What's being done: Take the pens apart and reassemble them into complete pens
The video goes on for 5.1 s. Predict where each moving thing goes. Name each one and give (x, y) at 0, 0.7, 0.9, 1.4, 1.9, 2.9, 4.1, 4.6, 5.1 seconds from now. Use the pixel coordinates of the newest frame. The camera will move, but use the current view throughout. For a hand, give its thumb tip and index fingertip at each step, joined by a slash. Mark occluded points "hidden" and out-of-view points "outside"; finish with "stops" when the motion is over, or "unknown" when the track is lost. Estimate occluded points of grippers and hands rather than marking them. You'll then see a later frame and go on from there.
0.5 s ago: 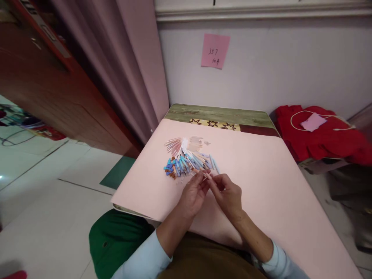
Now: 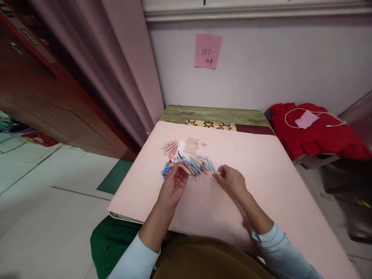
peach pen barrel: (182, 167) (170, 171) (171, 171) (172, 173) (174, 178) (186, 183) (195, 189) (196, 187) (197, 177)
white pen refill: hidden hidden hidden hidden hidden (195, 151) (198, 158) (194, 166) hidden
left hand: (177, 165)/(180, 163) (164, 169)/(167, 166) (165, 170)/(168, 167) (165, 170)/(168, 167) (167, 173)/(171, 171) (182, 176)/(185, 174) (190, 179)/(195, 179) (190, 177)/(194, 175) (189, 171)/(192, 171)
right hand: (218, 174)/(220, 174) (216, 173)/(219, 176) (206, 173)/(207, 177) (194, 171)/(195, 171) (193, 170)/(194, 171) (195, 158)/(195, 155) (197, 161)/(199, 164) (200, 165)/(198, 172) (197, 181)/(200, 181)

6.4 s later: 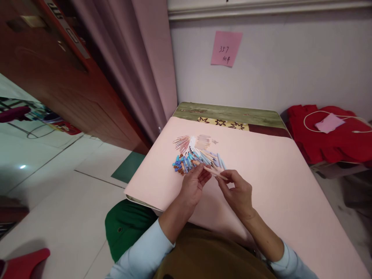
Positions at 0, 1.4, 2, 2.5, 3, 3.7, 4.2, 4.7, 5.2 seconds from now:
peach pen barrel: (216, 174) (210, 172) (211, 174) (210, 175) (210, 177) (208, 176) (211, 175) (206, 177) (207, 177)
left hand: (203, 165)/(204, 165) (200, 162)/(200, 163) (204, 165)/(204, 166) (206, 166)/(207, 169) (208, 169)/(209, 172) (203, 167)/(206, 171) (196, 172)/(194, 169) (181, 176)/(184, 171) (182, 170)/(179, 167)
right hand: (220, 177)/(222, 177) (214, 178)/(217, 171) (213, 179)/(217, 175) (213, 180)/(215, 179) (214, 181)/(212, 187) (212, 183)/(212, 187) (216, 184)/(216, 185) (212, 187)/(212, 190) (212, 185)/(211, 181)

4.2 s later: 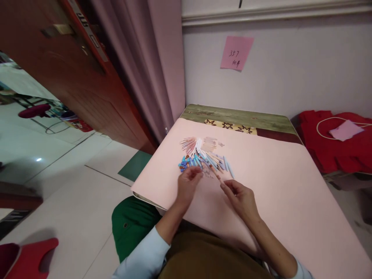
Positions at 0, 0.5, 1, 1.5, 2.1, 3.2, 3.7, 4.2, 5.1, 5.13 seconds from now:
peach pen barrel: (218, 177) (212, 179) (212, 178) (211, 178) (209, 178) (205, 184) (213, 185) (252, 171) stops
brown pen topper: hidden (187, 172) (188, 166) (200, 167) (200, 169) (200, 172) (209, 171) (254, 158) stops
left hand: (203, 173)/(200, 170) (187, 176)/(190, 171) (189, 170)/(186, 167) (198, 165)/(196, 163) (198, 165)/(195, 163) (200, 166)/(198, 167) (187, 170)/(193, 169) (186, 183)/(183, 173) stops
right hand: (222, 186)/(222, 187) (218, 189)/(218, 192) (218, 187)/(217, 183) (219, 187)/(218, 184) (217, 188)/(217, 184) (210, 193)/(210, 194) (218, 196)/(217, 194) (252, 180)/(250, 179) stops

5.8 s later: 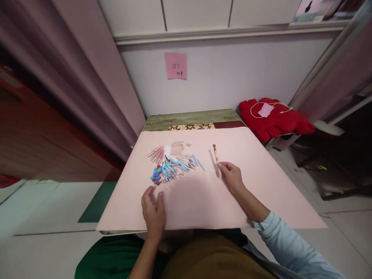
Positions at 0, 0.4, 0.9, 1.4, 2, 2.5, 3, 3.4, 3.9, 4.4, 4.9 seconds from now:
peach pen barrel: (217, 157) (230, 147) (232, 144) (231, 146) (234, 150) (233, 151) (235, 154) stops
brown pen topper: (214, 146) (227, 139) (230, 137) (228, 139) (231, 143) stops
peach pen barrel: hidden hidden hidden hidden hidden hidden hidden hidden (150, 182) (143, 188) (141, 190)
left hand: (160, 193)/(154, 187) (163, 191)/(155, 184) (166, 188)/(158, 180) (167, 188)/(160, 180) (164, 192)/(158, 184) (157, 187)/(153, 183) (164, 185)/(162, 173) (166, 185)/(163, 175) (157, 183)/(147, 179) (142, 184)/(139, 185) (143, 186)/(142, 185)
right hand: (219, 165)/(219, 165) (233, 152)/(232, 154) (236, 146)/(235, 149) (235, 148)/(234, 151) (234, 153)/(238, 154) (231, 151)/(235, 151) (212, 165)/(213, 166) (210, 166)/(211, 168) (203, 167)/(205, 168) (198, 167)/(202, 167) (158, 187)/(158, 185)

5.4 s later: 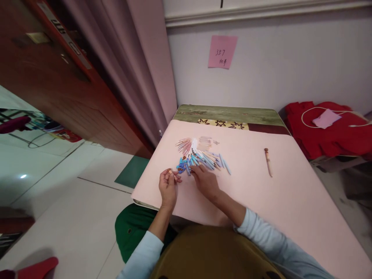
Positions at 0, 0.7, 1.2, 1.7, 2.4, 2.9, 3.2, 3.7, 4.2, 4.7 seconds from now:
peach pen barrel: (173, 174) (180, 173) (183, 173) (184, 176) (184, 172) (182, 173) (184, 172) (191, 177) (192, 175) (196, 177)
left hand: (173, 173)/(171, 170) (183, 173)/(180, 171) (185, 173)/(183, 170) (188, 174)/(185, 171) (187, 174)/(184, 171) (183, 173)/(181, 170) (188, 174)/(186, 171) (197, 179)/(195, 175) (192, 176)/(191, 176) (196, 178)/(195, 177)
right hand: (194, 172)/(191, 168) (218, 178)/(217, 175) (216, 178)/(216, 175) (214, 178)/(212, 177) (209, 173)/(210, 174) (221, 172)/(220, 172) (217, 172)/(216, 172) (208, 175)/(208, 176) (206, 180)/(208, 179) (204, 183)/(207, 184)

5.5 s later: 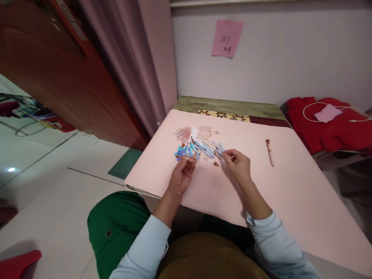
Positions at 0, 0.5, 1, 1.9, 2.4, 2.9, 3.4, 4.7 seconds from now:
thin pen refill: hidden hidden hidden hidden hidden hidden (206, 152) (203, 159)
left hand: (186, 158)/(188, 159) (193, 161)/(195, 159) (196, 164)/(197, 160) (184, 158)/(185, 153) (184, 159)/(185, 153) (184, 158)/(185, 153) (184, 158)/(185, 154) (190, 160)/(189, 158)
right hand: (223, 154)/(223, 155) (214, 163)/(211, 160) (210, 163)/(208, 162) (214, 161)/(211, 159) (209, 157)/(207, 158) (205, 155)/(205, 156) (208, 152)/(207, 153) (202, 160)/(203, 159)

